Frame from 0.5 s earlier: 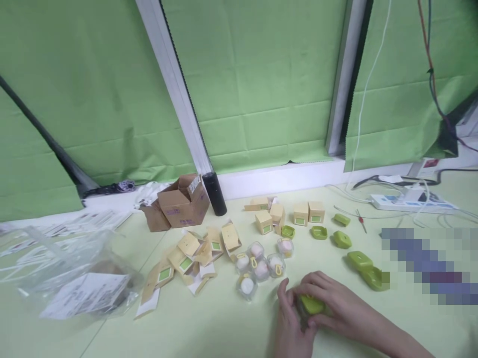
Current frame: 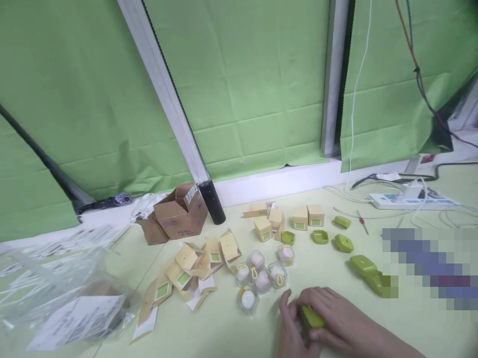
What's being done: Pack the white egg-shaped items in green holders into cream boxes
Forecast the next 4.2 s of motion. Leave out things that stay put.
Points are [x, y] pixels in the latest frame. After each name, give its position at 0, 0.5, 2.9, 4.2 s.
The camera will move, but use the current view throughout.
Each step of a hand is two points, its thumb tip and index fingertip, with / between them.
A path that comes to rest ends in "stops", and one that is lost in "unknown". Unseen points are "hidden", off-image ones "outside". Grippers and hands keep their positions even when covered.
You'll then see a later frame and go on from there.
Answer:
green holder with white egg-shaped item: [312, 317] [313, 317] hidden [326, 276]
cream box with green label: [276, 221] [276, 221] [309, 250] [321, 320]
left hand: [318, 337]/[289, 293] [319, 337]/[289, 293] [279, 249]/[294, 231] [303, 293]/[272, 254]

